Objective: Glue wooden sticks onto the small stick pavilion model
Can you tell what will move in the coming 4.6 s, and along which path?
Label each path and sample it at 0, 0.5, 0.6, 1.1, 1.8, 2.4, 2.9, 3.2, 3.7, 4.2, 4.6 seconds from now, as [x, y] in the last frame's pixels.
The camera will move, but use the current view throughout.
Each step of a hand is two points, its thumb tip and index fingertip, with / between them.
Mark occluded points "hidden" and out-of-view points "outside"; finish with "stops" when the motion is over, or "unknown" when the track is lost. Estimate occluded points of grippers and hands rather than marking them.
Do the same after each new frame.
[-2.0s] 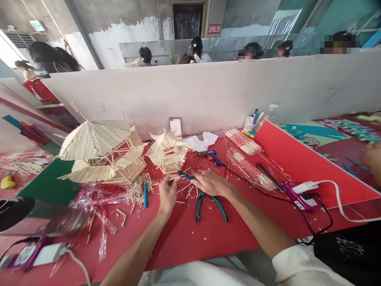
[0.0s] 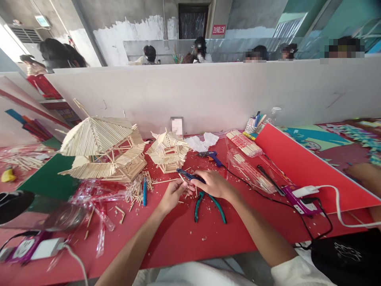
blue-handled cutters: [190, 176] [190, 180] [190, 179] [190, 180] [190, 178] [198, 176] [205, 170] [206, 170] [213, 172] stops
short wooden stick: [186, 184] [185, 185] [185, 185] [185, 185] [185, 183] [189, 182] [182, 178] [181, 177] [178, 175] [183, 180] [176, 179]
left hand: [188, 182]/[192, 186] [189, 183]/[192, 190] [190, 183]/[192, 190] [189, 182]/[191, 190] [188, 181]/[191, 189] [193, 186]/[196, 194] [188, 180]/[186, 184] [188, 180]/[183, 178] [177, 174]/[176, 177] [182, 184]/[177, 187] [171, 179]/[167, 184]
right hand: [191, 180]/[193, 180] [190, 183]/[195, 185] [190, 183]/[195, 185] [190, 182]/[196, 186] [190, 180]/[194, 184] [198, 178]/[203, 181] [205, 174]/[211, 169] [206, 173]/[209, 169] [186, 177]/[184, 178] [188, 176]/[188, 178] [182, 179]/[182, 182]

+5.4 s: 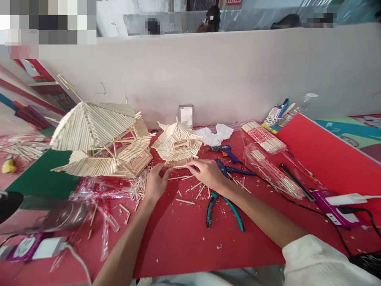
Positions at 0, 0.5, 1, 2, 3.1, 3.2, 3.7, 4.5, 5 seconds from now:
short wooden stick: [179, 167] [180, 163] [180, 162] [180, 163] [181, 163] [181, 162] [180, 163] [177, 165] [180, 176]
left hand: [171, 168]/[172, 170] [171, 166]/[171, 167] [170, 165]/[170, 167] [171, 166]/[171, 167] [171, 166]/[172, 167] [171, 166]/[172, 167] [169, 168]/[172, 166] [171, 167]/[173, 166] [170, 176]/[174, 178]
right hand: [189, 166]/[186, 168] [190, 165]/[187, 166] [192, 164]/[189, 166] [190, 165]/[189, 166] [191, 165]/[189, 166] [191, 165]/[189, 166] [191, 165]/[189, 166] [188, 167]/[185, 167] [198, 175]/[199, 181]

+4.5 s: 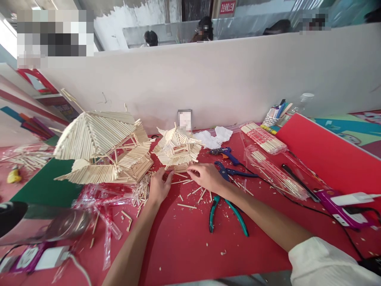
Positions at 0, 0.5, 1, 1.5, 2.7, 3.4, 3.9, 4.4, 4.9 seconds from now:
blue hot glue gun: [224, 153] [224, 153] [224, 153] [230, 144] [195, 172] [191, 171] [192, 171] [197, 172] [208, 167]
short wooden stick: [178, 169] [181, 180] [182, 181] [174, 183] stops
left hand: [172, 171]/[173, 170] [171, 181]/[175, 182] [175, 181]/[177, 182] [165, 184]/[171, 184] [168, 184]/[171, 186] stops
right hand: [189, 171]/[186, 171] [199, 179]/[200, 185] [230, 155]/[239, 158] [233, 149]/[234, 152] [193, 176]/[197, 175] [190, 175]/[194, 175] [191, 174]/[195, 175] [196, 176]/[203, 177] [205, 170]/[213, 173]

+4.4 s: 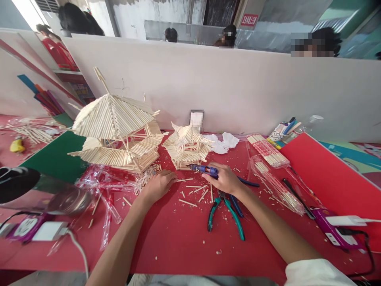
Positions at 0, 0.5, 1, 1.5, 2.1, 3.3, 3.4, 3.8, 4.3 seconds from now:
blue hot glue gun: [206, 170] [217, 167] [217, 167] [218, 167] [219, 167] [235, 152] [234, 152] [233, 156] [233, 156]
short wooden stick: [180, 180] [180, 179] [181, 178] [181, 176] [180, 173] [183, 176] [185, 174] [188, 167] [191, 163]
left hand: [174, 179]/[176, 181] [174, 177]/[176, 179] [173, 177]/[176, 179] [174, 175]/[176, 176] [173, 173]/[176, 174] [178, 175]/[182, 175] [179, 175]/[183, 174] [177, 173]/[186, 168] [180, 169]/[188, 165]
right hand: [203, 174]/[208, 177] [212, 170]/[219, 175] [212, 171]/[217, 175] [213, 170]/[217, 175] [216, 176]/[218, 177] [234, 162]/[235, 159] [233, 161]/[235, 159] [232, 162]/[232, 161] [232, 162]/[232, 161]

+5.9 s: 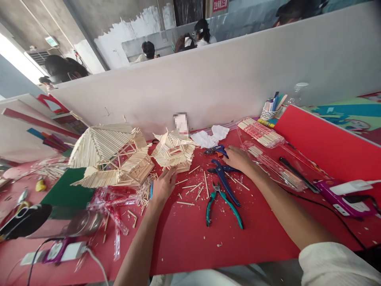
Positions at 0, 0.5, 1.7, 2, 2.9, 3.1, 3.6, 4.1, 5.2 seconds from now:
left hand: [174, 174]/[176, 168] [166, 174]/[167, 173] unknown
right hand: [224, 156]/[225, 154] [224, 155]/[225, 154] [190, 153]/[190, 149] [189, 149]/[189, 149] [193, 146]/[188, 145] [192, 149]/[187, 146] [191, 147]/[186, 144] [190, 142]/[188, 140] [195, 141]/[190, 137]

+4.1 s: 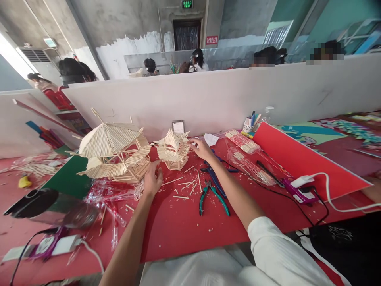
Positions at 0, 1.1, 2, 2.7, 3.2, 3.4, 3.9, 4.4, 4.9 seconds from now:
left hand: [160, 170]/[162, 161] [161, 171]/[165, 160] [161, 172]/[165, 158] [162, 168]/[160, 157] [161, 170]/[162, 159] [162, 169]/[164, 160] [171, 174]/[175, 167] [164, 177]/[167, 176] [162, 181]/[164, 182]
right hand: [188, 144]/[186, 142] [191, 144]/[187, 141] [192, 146]/[184, 142] [186, 158]/[181, 152] [196, 147]/[188, 145] [195, 148]/[187, 146] [186, 161]/[181, 156] [186, 159]/[185, 156] [192, 169]/[190, 170]

